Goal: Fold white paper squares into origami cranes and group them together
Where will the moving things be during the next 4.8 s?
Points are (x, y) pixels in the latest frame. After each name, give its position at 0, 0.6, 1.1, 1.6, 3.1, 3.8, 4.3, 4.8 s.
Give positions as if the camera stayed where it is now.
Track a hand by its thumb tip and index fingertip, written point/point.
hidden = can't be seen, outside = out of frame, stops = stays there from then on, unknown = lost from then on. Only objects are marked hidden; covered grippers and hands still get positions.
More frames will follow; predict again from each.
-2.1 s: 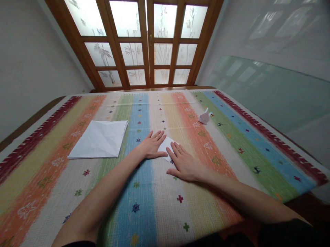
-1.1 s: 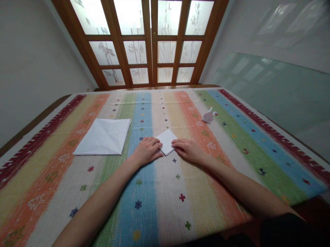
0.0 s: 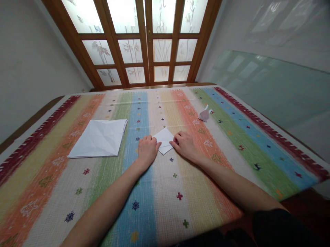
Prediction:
left hand: (160, 142)/(156, 144) (162, 150)/(166, 147) (162, 145)/(163, 142) (163, 144)/(164, 140) (159, 140)/(146, 124) (159, 141)/(156, 136) (158, 139)/(155, 137) (156, 138)/(151, 133)
right hand: (171, 141)/(174, 143) (174, 140)/(173, 136) (172, 138)/(169, 139) (171, 141)/(168, 142) (169, 135)/(170, 128) (166, 141)/(172, 127) (161, 148)/(165, 136) (161, 149)/(162, 138)

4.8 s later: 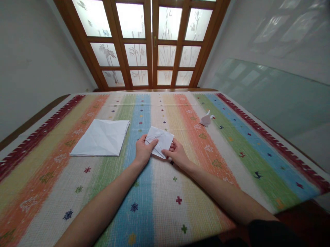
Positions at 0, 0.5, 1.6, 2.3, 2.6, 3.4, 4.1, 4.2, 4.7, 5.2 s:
partly folded white origami paper: (160, 142) (164, 142) (164, 142) (162, 142) (161, 140) (161, 142) (162, 140) (162, 140) (162, 144) (163, 148)
left hand: (158, 140)/(153, 135) (161, 151)/(161, 135) (162, 148)/(162, 148) (156, 144)/(158, 146) (154, 141)/(154, 143) (161, 143)/(151, 129) (163, 144)/(155, 130) (162, 142)/(155, 131) (155, 142)/(155, 132) (157, 143)/(156, 131)
right hand: (162, 151)/(163, 141) (174, 142)/(169, 135) (174, 141)/(170, 136) (172, 142)/(170, 143) (176, 141)/(172, 139) (155, 159)/(154, 147) (157, 157)/(156, 147) (159, 155)/(158, 149) (168, 148)/(170, 149) (170, 143)/(166, 143)

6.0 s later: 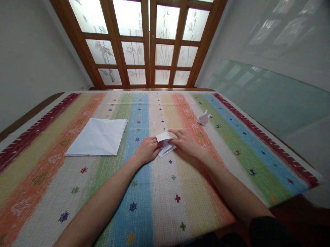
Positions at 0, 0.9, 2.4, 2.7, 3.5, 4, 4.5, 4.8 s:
partly folded white origami paper: (165, 144) (165, 142) (164, 142) (164, 142) (164, 142) (163, 142) (164, 140) (168, 127)
left hand: (162, 148)/(163, 146) (163, 152)/(163, 145) (163, 152)/(167, 142) (161, 148)/(161, 142) (163, 154)/(166, 145) (165, 155)/(164, 142) (165, 154)/(158, 133) (150, 138)/(146, 125)
right hand: (173, 144)/(169, 143) (171, 143)/(171, 136) (167, 138)/(164, 133) (170, 136)/(167, 135) (171, 146)/(164, 145) (167, 142)/(165, 141) (167, 140)/(166, 134) (170, 135)/(167, 134)

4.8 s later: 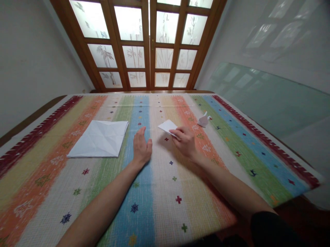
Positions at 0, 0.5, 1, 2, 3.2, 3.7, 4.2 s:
partly folded white origami paper: (169, 128) (166, 143) (164, 142) (161, 140) (163, 137) (165, 139) (164, 136)
left hand: (151, 139)/(146, 127) (164, 153)/(159, 145) (165, 155)/(159, 136) (162, 152)/(156, 131) (164, 148)/(165, 142) (160, 142)/(165, 134) (156, 136)/(156, 125)
right hand: (170, 136)/(168, 135) (179, 138)/(177, 134) (172, 143)/(174, 140) (164, 149)/(157, 141) (165, 150)/(162, 148) (170, 146)/(171, 148) (173, 144)/(169, 142)

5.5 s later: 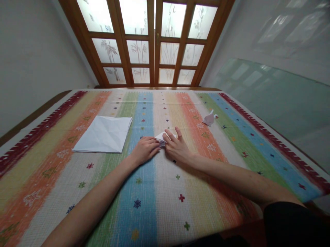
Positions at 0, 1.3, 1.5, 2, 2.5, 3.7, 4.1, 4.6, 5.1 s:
partly folded white origami paper: (163, 139) (166, 139) (166, 139) (167, 139) (162, 150) (161, 154) (163, 154) (161, 154) (159, 155)
left hand: (160, 148)/(161, 148) (164, 146)/(162, 149) (163, 144)/(160, 147) (165, 146)/(167, 139) (161, 134)/(162, 137) (162, 134)/(162, 139) (160, 132)/(160, 137) (159, 132)/(159, 136) (158, 132)/(158, 135)
right hand: (166, 145)/(161, 146) (170, 141)/(173, 141) (170, 139)/(170, 139) (171, 138)/(168, 133) (164, 141)/(164, 142) (159, 140)/(167, 142) (160, 141)/(166, 144) (160, 143)/(165, 146) (160, 145)/(164, 147)

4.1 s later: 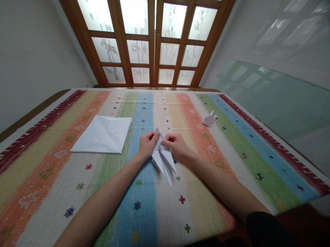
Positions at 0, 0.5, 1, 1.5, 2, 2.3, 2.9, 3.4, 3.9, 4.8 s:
partly folded white origami paper: (163, 155) (162, 155) (159, 156) (159, 154) (161, 156) (162, 155) (162, 149) (163, 149) (164, 148) (162, 154)
left hand: (160, 133)/(160, 138) (160, 133)/(159, 137) (159, 133)/(159, 136) (157, 134)/(162, 144) (167, 167)/(164, 146) (168, 173)/(163, 145) (158, 160)/(157, 147) (160, 157)/(158, 157) (156, 152)/(157, 154) (155, 152)/(155, 154)
right hand: (160, 142)/(166, 145) (161, 144)/(165, 147) (160, 146)/(164, 148) (165, 147)/(163, 150) (170, 158)/(164, 156) (170, 172)/(163, 169) (175, 154)/(174, 155) (170, 154)/(173, 155) (174, 156)/(172, 154) (172, 151)/(165, 151)

